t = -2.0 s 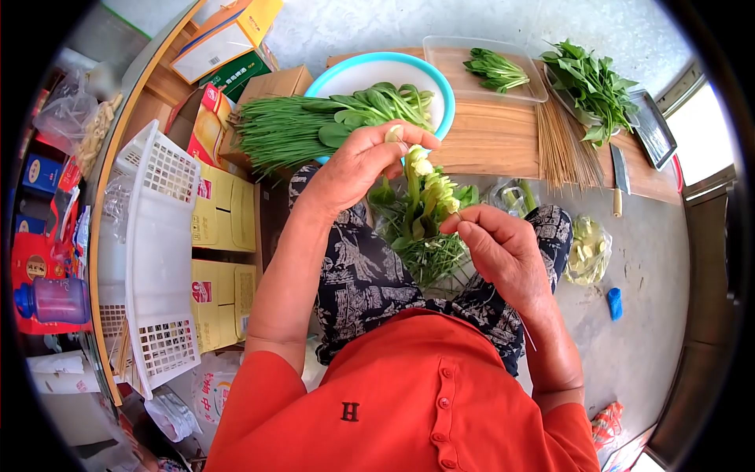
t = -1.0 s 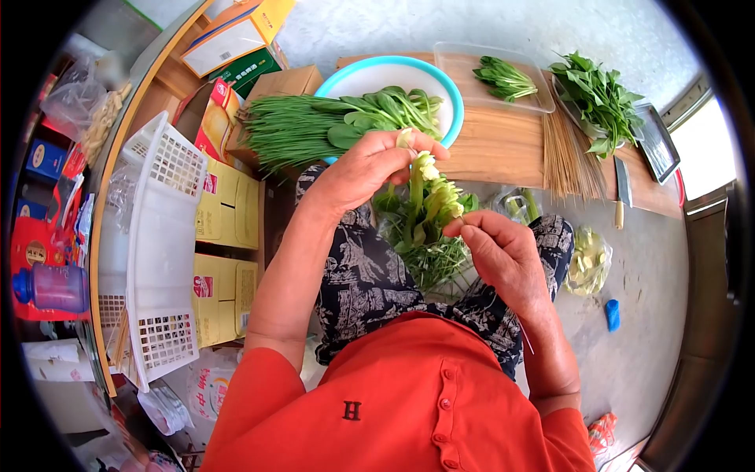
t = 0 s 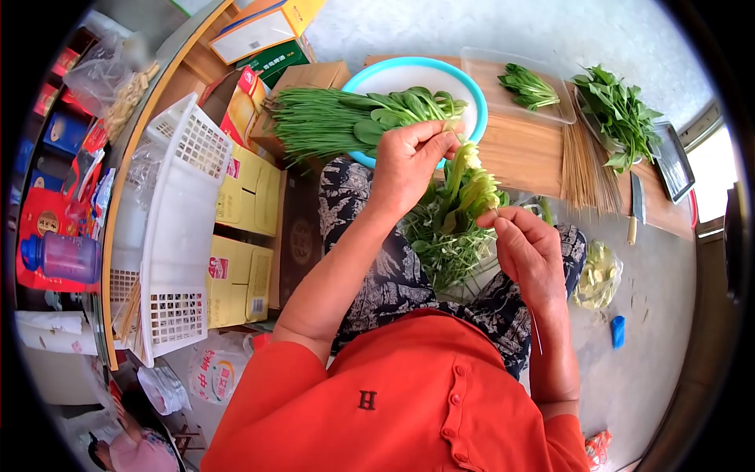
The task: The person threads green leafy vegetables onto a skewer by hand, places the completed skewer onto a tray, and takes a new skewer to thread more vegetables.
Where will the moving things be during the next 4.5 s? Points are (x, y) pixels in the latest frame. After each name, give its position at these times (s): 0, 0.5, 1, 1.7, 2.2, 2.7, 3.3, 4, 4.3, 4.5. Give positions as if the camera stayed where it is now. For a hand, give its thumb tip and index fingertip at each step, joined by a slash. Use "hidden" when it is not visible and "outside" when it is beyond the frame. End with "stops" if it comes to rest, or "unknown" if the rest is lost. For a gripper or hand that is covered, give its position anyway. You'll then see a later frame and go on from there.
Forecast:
skewer of leafy greens: (474, 191) (476, 190) (502, 187) (487, 201) (483, 205) (485, 210) stops
green leaf with pale stalk: (452, 132) (452, 132) (484, 140) hidden hidden hidden hidden hidden hidden hidden
left hand: (454, 137)/(460, 126) (457, 138)/(462, 131) (482, 151)/(494, 134) (480, 175)/(489, 161) (480, 182)/(485, 170) (490, 197)/(495, 182) (481, 177)/(487, 168) (485, 185)/(493, 176) (477, 167)/(487, 164) (481, 173)/(491, 172)
right hand: (501, 218)/(483, 223) (499, 224)/(481, 228) (535, 217)/(512, 227) (533, 223)/(509, 235) (528, 234)/(510, 243) stops

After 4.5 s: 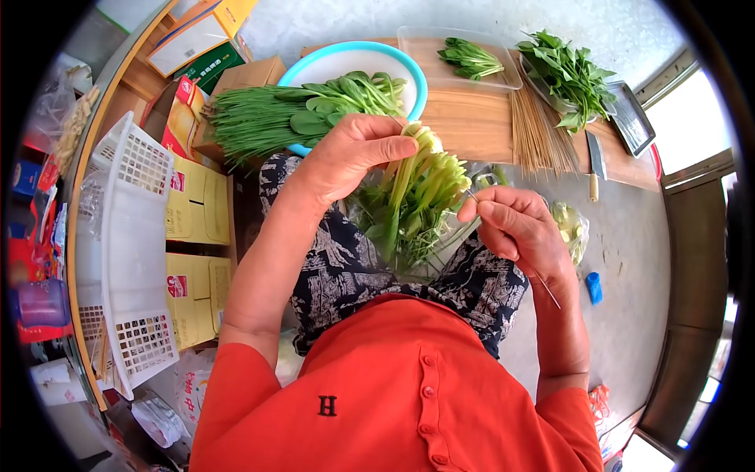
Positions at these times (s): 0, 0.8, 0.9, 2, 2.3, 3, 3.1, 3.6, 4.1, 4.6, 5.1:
skewer of leafy greens: (429, 179) (429, 181) (429, 182) (439, 174) (438, 172) (431, 174) (431, 175) (450, 157) (452, 161) (444, 178) (484, 183)
left hand: (413, 143)/(427, 141) (443, 172)/(447, 156) (442, 172)/(446, 156) (434, 151)/(445, 145) (444, 151)/(455, 137) (447, 174)/(450, 153) (451, 176)/(454, 156) (426, 109)/(452, 111) (447, 143)/(460, 131) (458, 175)/(462, 163) (384, 107)/(393, 103)
right hand: (485, 203)/(465, 217) (489, 199)/(467, 212) (490, 199)/(467, 212) (492, 197)/(471, 210) (494, 184)/(471, 200) (494, 192)/(470, 204) (494, 191)/(470, 204) (509, 183)/(486, 196) (506, 184)/(482, 198) (495, 189)/(474, 203) (520, 202)/(504, 214)

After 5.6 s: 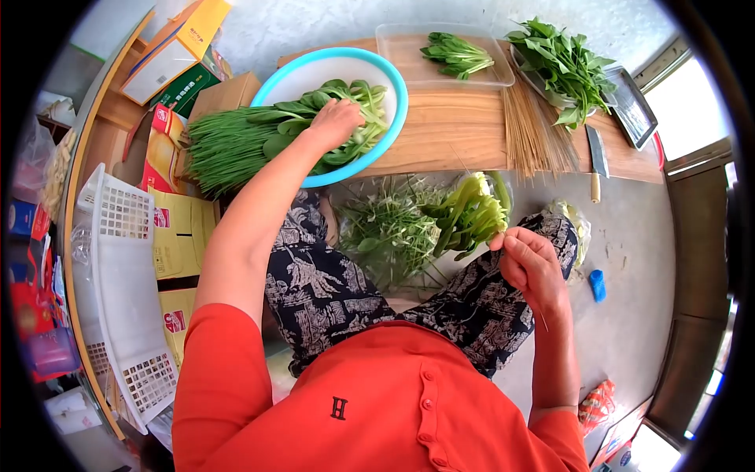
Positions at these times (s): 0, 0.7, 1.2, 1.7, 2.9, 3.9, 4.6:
skewer of leafy greens: (478, 212) (478, 205) (478, 200) (459, 197) (393, 210) (398, 181) (410, 217)
green leaf with pale stalk: hidden (379, 95) (363, 68) (305, 67) (334, 131) (369, 131) hidden
green leaf with pale stalk: hidden hidden hidden (267, 35) (299, 122) (335, 159) (347, 148)
left hand: (347, 125)/(357, 125) (371, 99)/(374, 97) (355, 74)/(361, 71) (293, 20)/(304, 4) (328, 110)/(347, 94) (360, 154)/(351, 106) (346, 121)/(350, 109)

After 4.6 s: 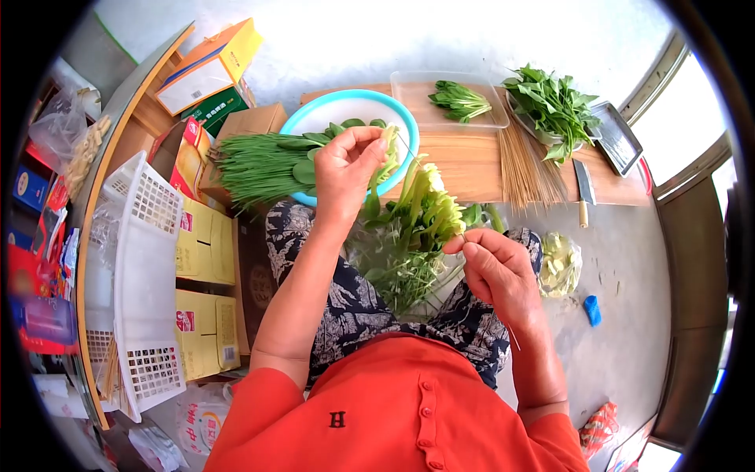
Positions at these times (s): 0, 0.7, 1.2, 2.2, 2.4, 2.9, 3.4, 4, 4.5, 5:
skewer of leafy greens: (432, 208) (422, 204) (421, 202) (481, 209) (482, 207) (474, 183) (456, 186) (447, 189) (456, 186) (487, 204)
green leaf with pale stalk: (382, 163) (385, 163) (398, 173) hidden hidden hidden hidden hidden hidden hidden
green leaf with pale stalk: hidden hidden hidden hidden hidden (404, 139) (418, 150) (409, 150) (434, 157) hidden
left hand: (384, 142)/(386, 135) (383, 144)/(379, 136) (391, 156)/(392, 147) (382, 143)/(389, 146) (379, 149)/(382, 154) (404, 110)/(404, 103) (419, 127)/(418, 121) (409, 127)/(407, 121) (418, 138)/(421, 128) (383, 130)/(387, 129)
right hand: (468, 245)/(448, 250) (454, 239)/(437, 247) (458, 237)/(439, 247) (508, 233)/(494, 239) (510, 232)/(494, 237) (504, 215)/(486, 220) (490, 225)/(469, 232) (481, 231)/(460, 237) (491, 225)/(470, 234) (512, 233)/(497, 238)

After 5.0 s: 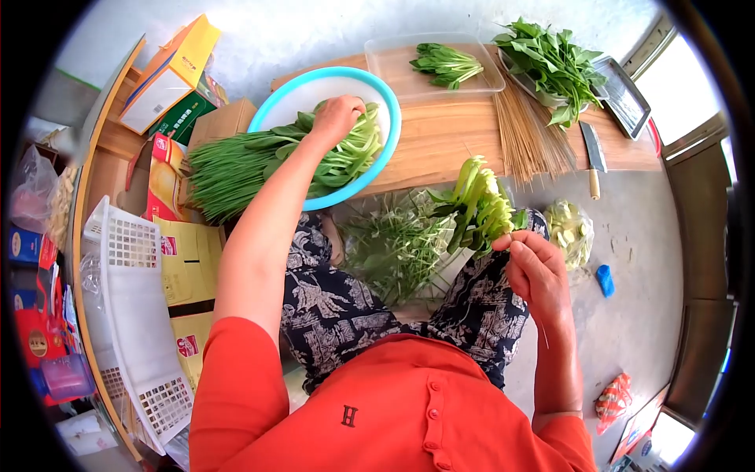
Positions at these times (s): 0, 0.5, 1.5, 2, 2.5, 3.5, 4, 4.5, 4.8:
skewer of leafy greens: (483, 205) (476, 186) (430, 219) (378, 235) (383, 225) (381, 226) (368, 225) (372, 214) (369, 248)
green leaf with pale stalk: hidden hidden (325, 101) (338, 114) (342, 119) (341, 120) (340, 125) (341, 145) hidden
left hand: (357, 112)/(361, 110) (364, 122)/(367, 123) (316, 80)/(332, 73) (336, 115)/(347, 102) (343, 120)/(348, 109) (340, 127)/(344, 114) (339, 131)/(339, 118) (332, 141)/(319, 123) (326, 155)/(353, 120)
right hand: (515, 241)/(497, 247) (513, 230)/(497, 236) (496, 247)/(474, 254) (452, 272)/(426, 276) (450, 271)/(422, 274) (448, 274)/(420, 276) (442, 267)/(416, 274) (441, 271)/(415, 278) (482, 273)/(446, 286)

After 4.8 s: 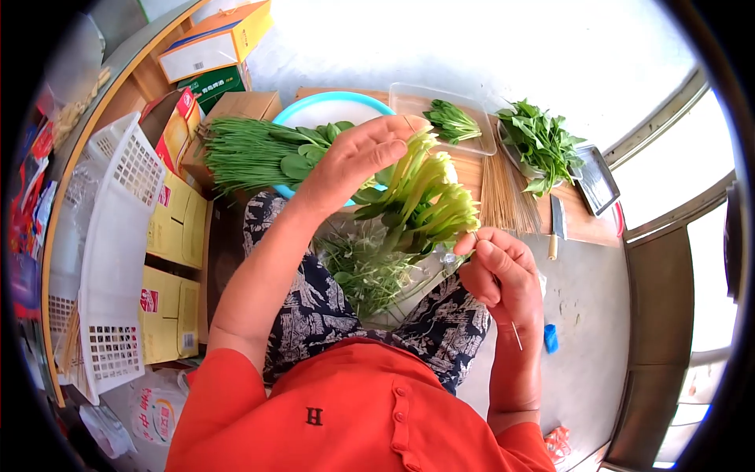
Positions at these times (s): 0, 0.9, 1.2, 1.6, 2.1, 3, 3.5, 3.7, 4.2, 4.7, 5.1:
skewer of leafy greens: (434, 198) (448, 239) (455, 232) (428, 199) (455, 206) (459, 118) stops
left hand: (406, 144)/(418, 133) (440, 188)/(453, 172) (454, 209)/(468, 184) (437, 182)/(446, 171) (339, 188)/(341, 175) (323, 183)/(328, 175) (330, 188)/(336, 179) (331, 189)/(337, 176) (334, 191)/(341, 182) (337, 194)/(343, 187) (336, 195)/(342, 189)
right hand: (486, 241)/(460, 248) (520, 284)/(490, 296) (520, 273)/(493, 285) (501, 273)/(491, 268) (499, 252)/(493, 248) (486, 140)/(485, 144) (484, 144)/(486, 147) (499, 156)/(501, 157) (533, 232)/(532, 232) (525, 231)/(525, 234) (526, 232)/(526, 233)

